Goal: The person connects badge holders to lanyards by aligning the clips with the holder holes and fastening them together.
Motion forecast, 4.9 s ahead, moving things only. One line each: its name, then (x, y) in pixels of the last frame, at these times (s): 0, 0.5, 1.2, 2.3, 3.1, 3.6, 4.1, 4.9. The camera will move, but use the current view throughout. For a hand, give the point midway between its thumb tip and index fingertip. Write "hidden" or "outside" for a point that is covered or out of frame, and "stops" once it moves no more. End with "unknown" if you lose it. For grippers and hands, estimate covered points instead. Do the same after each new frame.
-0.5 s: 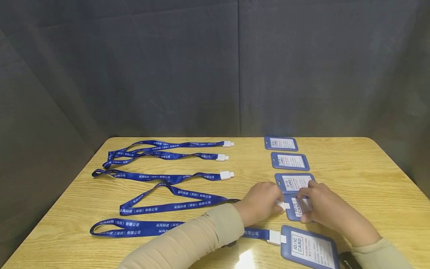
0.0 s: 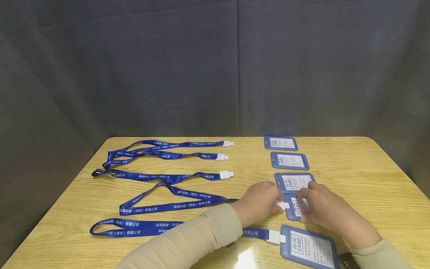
blue lanyard with white clip: (160, 178) (160, 178) (160, 178) (160, 178) (161, 178) (164, 177) (179, 179) (192, 178)
left hand: (280, 202) (278, 201) (257, 188) (226, 172) (227, 174) (231, 174) (244, 178) (257, 176)
right hand: (295, 206) (295, 205) (292, 189) (281, 179) stops

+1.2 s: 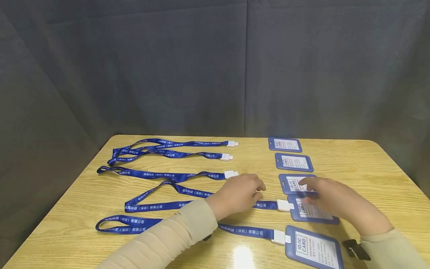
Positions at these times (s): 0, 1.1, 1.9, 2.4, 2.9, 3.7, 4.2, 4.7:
blue lanyard with white clip: (165, 176) (165, 176) (166, 176) (169, 176) (184, 178) (197, 177) (203, 177) (204, 177)
left hand: (261, 189) (230, 172) (232, 174) (235, 174) (249, 178) (262, 176) (268, 178) (270, 178)
right hand: (296, 190) (286, 180) (286, 183) stops

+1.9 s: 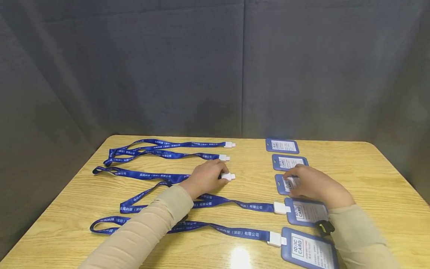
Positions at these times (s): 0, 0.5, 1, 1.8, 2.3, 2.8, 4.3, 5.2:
blue lanyard with white clip: (162, 177) (165, 177) (181, 178) (193, 178) (200, 178) stops
left hand: (228, 175) (232, 175) (246, 179) (259, 177) (265, 179) stops

